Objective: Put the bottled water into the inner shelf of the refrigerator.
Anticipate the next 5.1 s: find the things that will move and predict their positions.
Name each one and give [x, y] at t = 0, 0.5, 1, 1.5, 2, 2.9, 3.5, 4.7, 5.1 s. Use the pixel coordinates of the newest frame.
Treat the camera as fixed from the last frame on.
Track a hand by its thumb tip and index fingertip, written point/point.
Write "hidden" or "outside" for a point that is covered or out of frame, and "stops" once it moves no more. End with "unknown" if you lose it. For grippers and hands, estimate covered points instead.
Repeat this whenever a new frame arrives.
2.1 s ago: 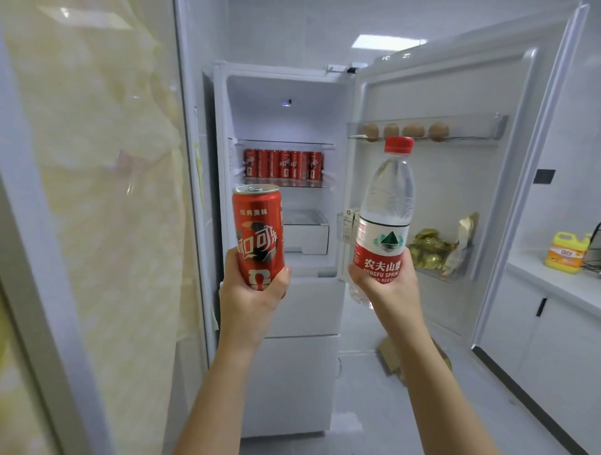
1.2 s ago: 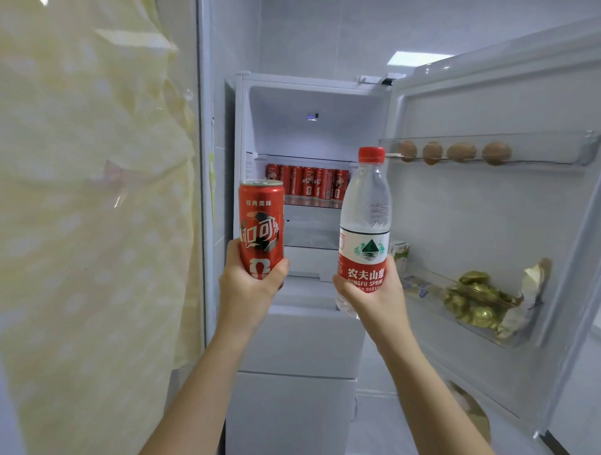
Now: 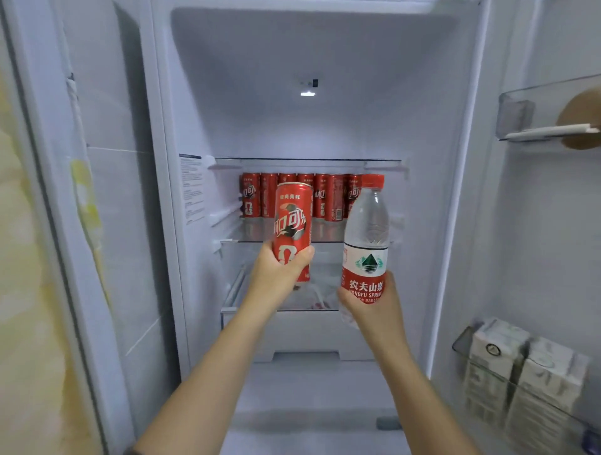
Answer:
red cola can: [293, 231] [300, 203] [311, 198] [310, 198] [313, 198] stops
red-capped water bottle: [365, 251] [358, 223] [354, 222] [354, 220] [355, 221] [320, 272] [316, 283] [256, 265] [251, 261]
left hand: [311, 244]/[289, 237] [317, 216]/[303, 213] [326, 211]/[308, 201] [325, 210]/[306, 201] [321, 211]/[307, 205] [304, 260]/[301, 257] [289, 288]/[289, 283] [259, 277]/[247, 253] [252, 272]/[252, 254]
right hand: [336, 289]/[361, 270] [337, 256]/[358, 242] [339, 256]/[357, 239] [341, 257]/[359, 241] [342, 257]/[358, 241] [334, 304]/[344, 274] [344, 309]/[340, 279] [318, 287]/[329, 280] [318, 287]/[329, 279]

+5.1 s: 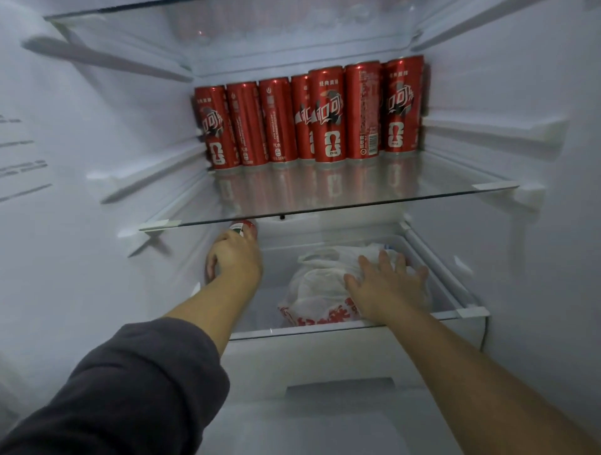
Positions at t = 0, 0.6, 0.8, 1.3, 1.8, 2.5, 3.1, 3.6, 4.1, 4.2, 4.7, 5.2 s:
red-capped water bottle: [235, 239] [232, 245] [227, 245] [221, 257] [223, 259] hidden hidden hidden hidden hidden hidden hidden
left hand: [240, 255]/[238, 225] [247, 253]/[246, 224] [246, 250]/[245, 221] [258, 246]/[258, 212] [363, 329]/[353, 294] unknown
right hand: [348, 271]/[363, 253] [347, 273]/[363, 254] [345, 272]/[359, 253] [344, 269]/[358, 248] [416, 384]/[437, 341] unknown

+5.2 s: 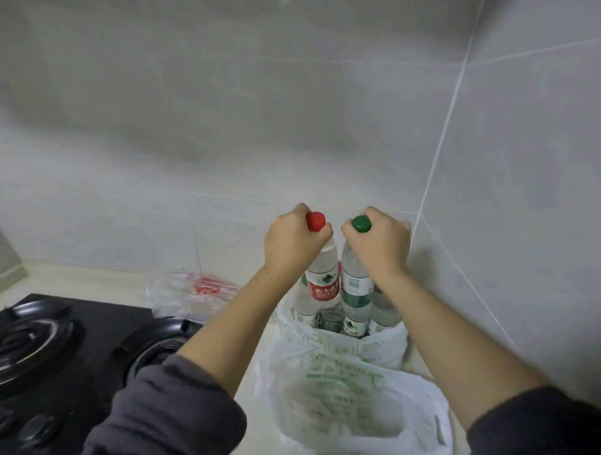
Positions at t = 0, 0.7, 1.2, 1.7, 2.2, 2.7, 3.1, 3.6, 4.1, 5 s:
red-capped water bottle: [322, 267] outside outside outside outside outside outside outside outside hidden
green-capped water bottle: [357, 277] [168, 440] outside outside [195, 443] [209, 438] [212, 430] outside outside hidden
left hand: [325, 223]/[309, 224] [77, 381]/[56, 393] outside outside outside outside outside outside outside unknown
right hand: [352, 222]/[361, 235] [191, 324]/[206, 338] [192, 399]/[203, 405] [196, 402]/[205, 405] [190, 451]/[217, 412] outside/[227, 430] outside/[222, 440] outside outside unknown

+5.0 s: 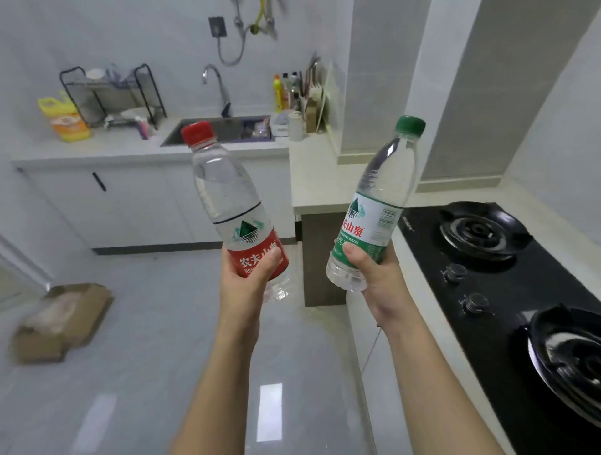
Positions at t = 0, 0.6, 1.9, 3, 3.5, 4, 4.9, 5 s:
red-capped water bottle: [239, 214] outside hidden hidden hidden hidden hidden hidden
green-capped water bottle: [375, 208] [69, 305] hidden hidden hidden hidden outside outside
left hand: [282, 254]/[254, 228] outside unknown
right hand: [342, 250]/[352, 223] [39, 407]/[60, 338] unknown

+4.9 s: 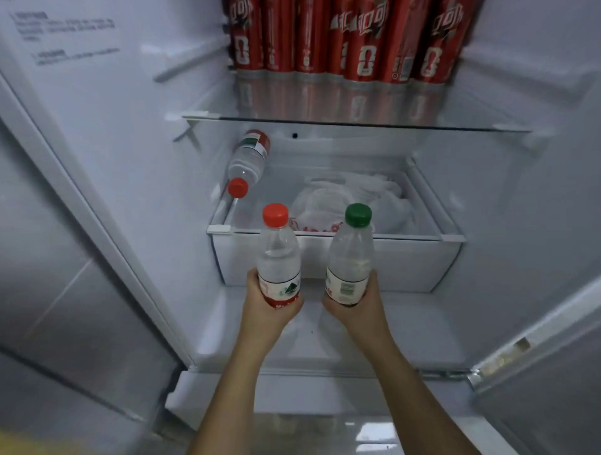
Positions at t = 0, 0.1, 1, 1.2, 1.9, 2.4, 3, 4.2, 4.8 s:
red-capped water bottle: [279, 263] [283, 261] [283, 271] [280, 270] [241, 267] [242, 266] [242, 266] [338, 200] [334, 201]
green-capped water bottle: [349, 263] [352, 260] [350, 274] [352, 268] [330, 184] [279, 157] [273, 161] [277, 159] [277, 159]
left hand: [300, 300]/[275, 272] [303, 299]/[276, 270] [305, 215]/[287, 204] [298, 213]/[280, 211] [254, 211]/[238, 209] [253, 211]/[234, 206] [256, 210]/[234, 204] [300, 209]/[285, 192] [297, 221]/[279, 210]
right hand: [323, 301]/[348, 274] [325, 300]/[348, 274] [336, 216]/[348, 221] [346, 209]/[367, 225] [338, 187]/[350, 178] [278, 183]/[297, 155] [272, 155]/[286, 143] [394, 184]/[385, 193] [394, 185]/[396, 180]

